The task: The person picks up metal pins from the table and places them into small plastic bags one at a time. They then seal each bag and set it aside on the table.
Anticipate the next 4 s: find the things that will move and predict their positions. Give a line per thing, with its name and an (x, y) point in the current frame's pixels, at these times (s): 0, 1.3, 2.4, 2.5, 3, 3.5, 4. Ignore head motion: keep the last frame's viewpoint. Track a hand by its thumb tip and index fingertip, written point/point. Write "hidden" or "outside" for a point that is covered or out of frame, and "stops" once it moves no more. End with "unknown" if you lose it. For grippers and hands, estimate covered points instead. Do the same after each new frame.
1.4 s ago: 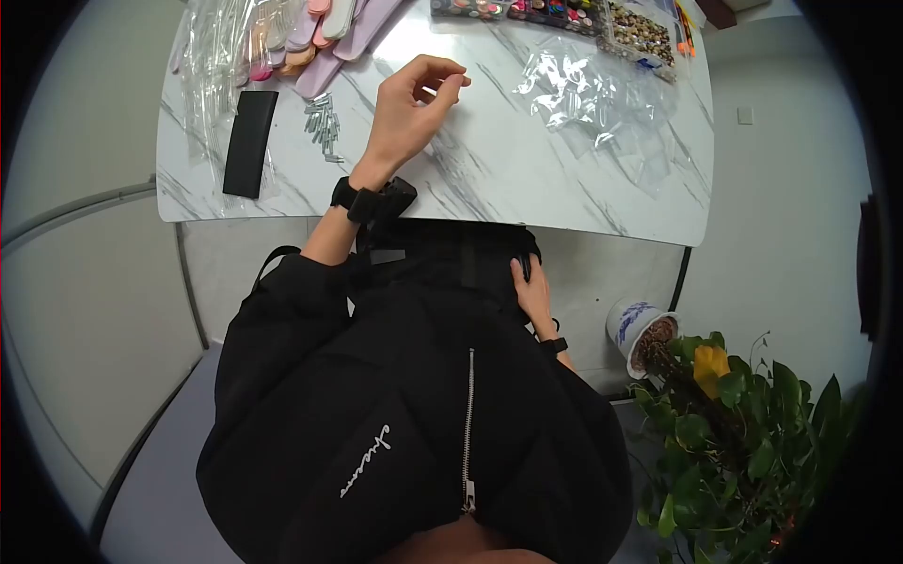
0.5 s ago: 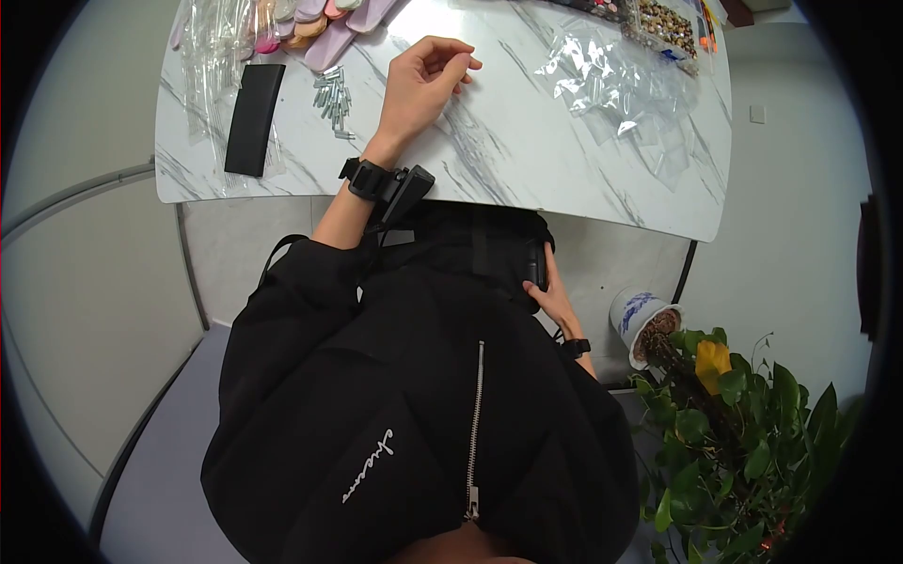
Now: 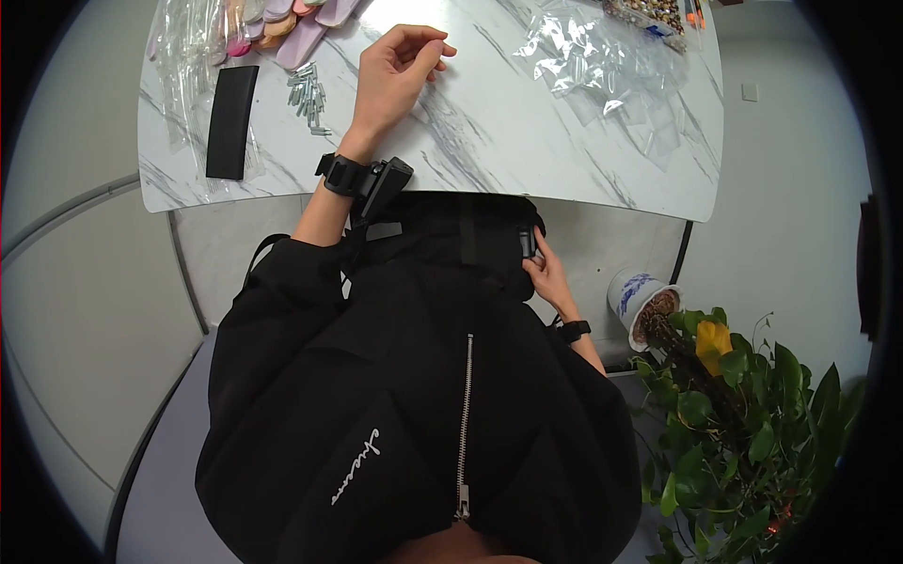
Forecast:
left hand: (439, 45)/(445, 36) outside (450, 4)/(438, 11) (449, 5)/(435, 11) (448, 11)/(437, 16) (454, 15)/(440, 19) (455, 23)/(440, 26)
right hand: (521, 265)/(536, 227) (670, 109)/(679, 131) (495, 14)/(512, 25) (498, 14)/(515, 27) (501, 13)/(520, 25) stops

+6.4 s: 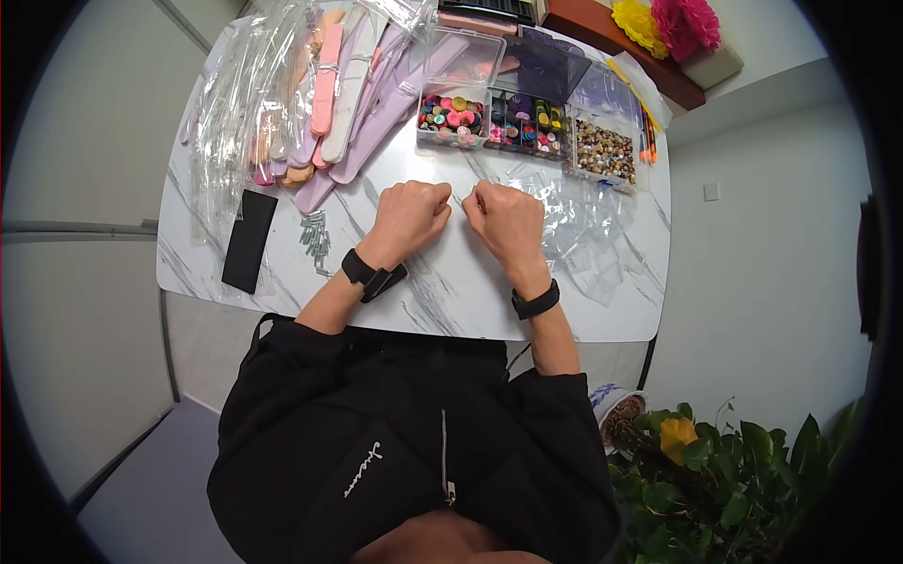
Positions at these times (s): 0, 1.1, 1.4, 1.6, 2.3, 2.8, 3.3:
small clear zip bag: hidden (542, 193) (496, 196) (481, 193) (479, 199) (490, 312) (440, 350)
left hand: (441, 205)/(430, 208) (505, 205)/(505, 197) (489, 190)/(497, 168) (473, 187)/(492, 167) (470, 195)/(478, 159) (482, 307)/(497, 285) (432, 365)/(459, 359)
right hand: (473, 193)/(485, 202) (568, 194)/(577, 187) (526, 197)/(519, 191) (491, 189)/(482, 181) (495, 207)/(486, 199) (470, 181)/(457, 174) (332, 231)/(308, 227)

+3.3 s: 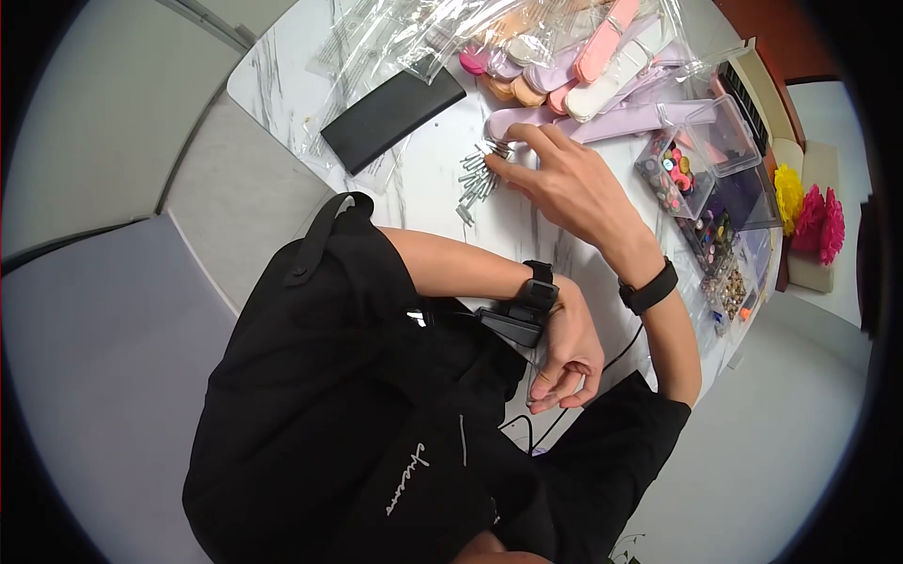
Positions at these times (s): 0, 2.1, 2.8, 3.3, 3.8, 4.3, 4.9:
small clear zip bag: (540, 386) hidden (548, 399) (599, 390) (673, 261) (673, 272) (674, 254)
small bunch of metal pins: hidden (528, 182) hidden hidden (711, 275) (689, 281) (668, 263)
right hand: (519, 184)/(498, 158) (549, 180)/(544, 168) (533, 191)/(537, 182) (614, 189)/(609, 171) (716, 278)/(716, 269) (685, 286)/(686, 269) (687, 265)/(688, 259)

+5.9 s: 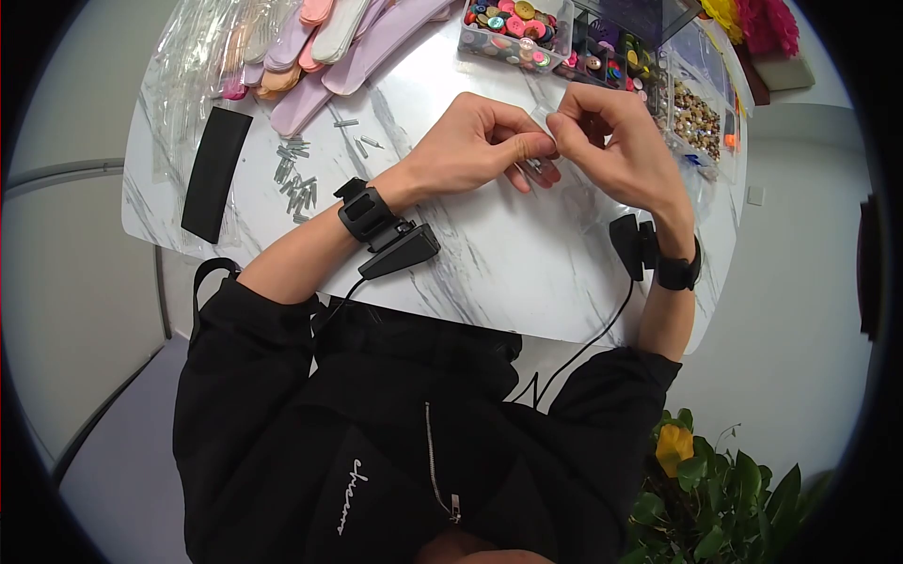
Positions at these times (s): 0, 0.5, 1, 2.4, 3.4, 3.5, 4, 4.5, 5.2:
small clear zip bag: (538, 148) (535, 160) (532, 151) (463, 116) stops
small clear zip bag: hidden hidden hidden hidden hidden hidden (593, 170) (562, 162) (529, 143)
small bunch of metal pins: (535, 166) (531, 176) (528, 166) (455, 134) stops
left hand: (551, 142)/(554, 154) (545, 150)/(549, 164) (551, 140)/(555, 152) (544, 177)/(504, 175) (551, 185)/(506, 179) (553, 187)/(507, 181) (574, 181)/(605, 180) (520, 141)/(581, 130) (510, 121)/(563, 122)
right hand: (553, 125)/(573, 138) (550, 132)/(582, 144) (553, 121)/(574, 134) (606, 209)/(600, 161) (639, 168)/(644, 149) (643, 166)/(649, 149) (607, 211)/(610, 197) (543, 189)/(561, 157) (546, 138)/(556, 95)

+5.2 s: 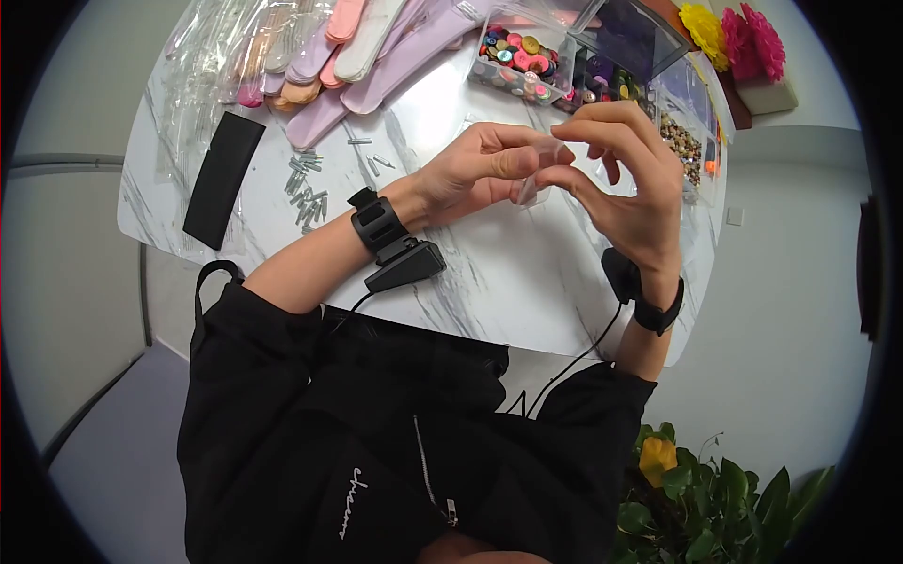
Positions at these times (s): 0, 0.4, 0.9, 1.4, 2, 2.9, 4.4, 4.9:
small clear zip bag: (538, 172) (562, 197) (550, 309) (500, 374) (485, 366) (550, 175) (563, 175) (553, 168)
small bunch of metal pins: (377, 165) (377, 165) (377, 165) hidden hidden (561, 174) (560, 201) (552, 195)
left hand: (524, 152)/(566, 154) (553, 206)/(569, 190) (544, 321)/(564, 308) (483, 388)/(507, 379) (465, 377)/(489, 372) (557, 199)/(563, 155) (555, 190)/(550, 121) (553, 187)/(533, 134)
right hand: (552, 168)/(566, 133) (552, 225)/(570, 190) (562, 191)/(565, 140) (367, 170)/(373, 150) (433, 178)/(423, 163) (575, 171)/(572, 161) (574, 176)/(588, 181) (569, 169)/(572, 171)

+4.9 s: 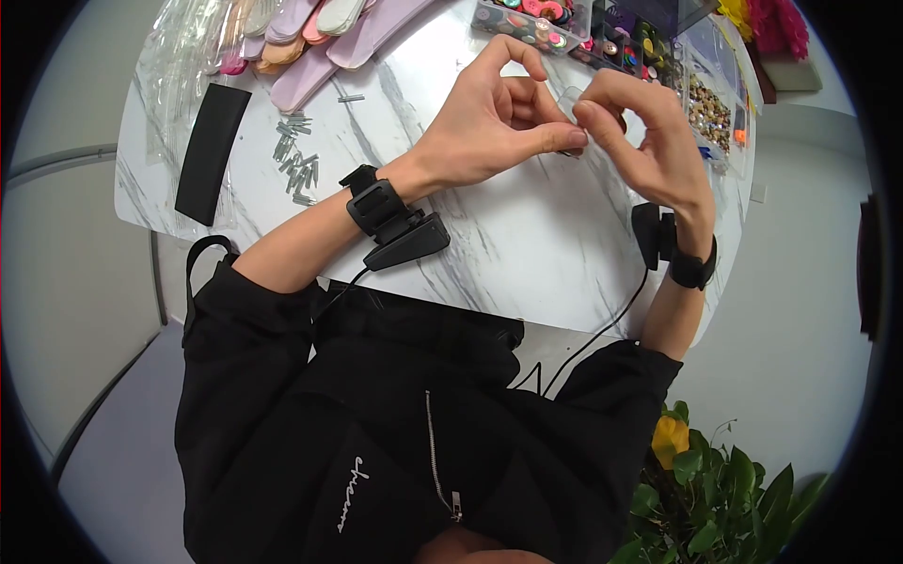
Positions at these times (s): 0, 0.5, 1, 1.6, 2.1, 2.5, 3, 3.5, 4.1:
small clear zip bag: (571, 120) (599, 117) (522, 91) stops
small clear zip bag: hidden hidden hidden hidden (646, 186) (635, 177) (595, 126) (603, 139) (608, 169)
small bunch of metal pins: (571, 151) (581, 126) (515, 111) (515, 111) (515, 111) (515, 111) hidden hidden hidden
left hand: (572, 142)/(547, 81) (587, 167)/(548, 114) (560, 306)/(521, 270) (587, 164)/(576, 111) (585, 198)/(595, 153) (593, 191)/(596, 171) (584, 154)/(602, 116) (573, 183)/(605, 142) (589, 184)/(613, 165)
right hand: (590, 122)/(594, 125) (613, 96)/(602, 89) (572, 89)/(561, 67) (646, 214)/(664, 178) (634, 201)/(646, 164) (649, 193)/(654, 171) (605, 152)/(594, 134) (608, 175)/(624, 123) (603, 178)/(601, 160)

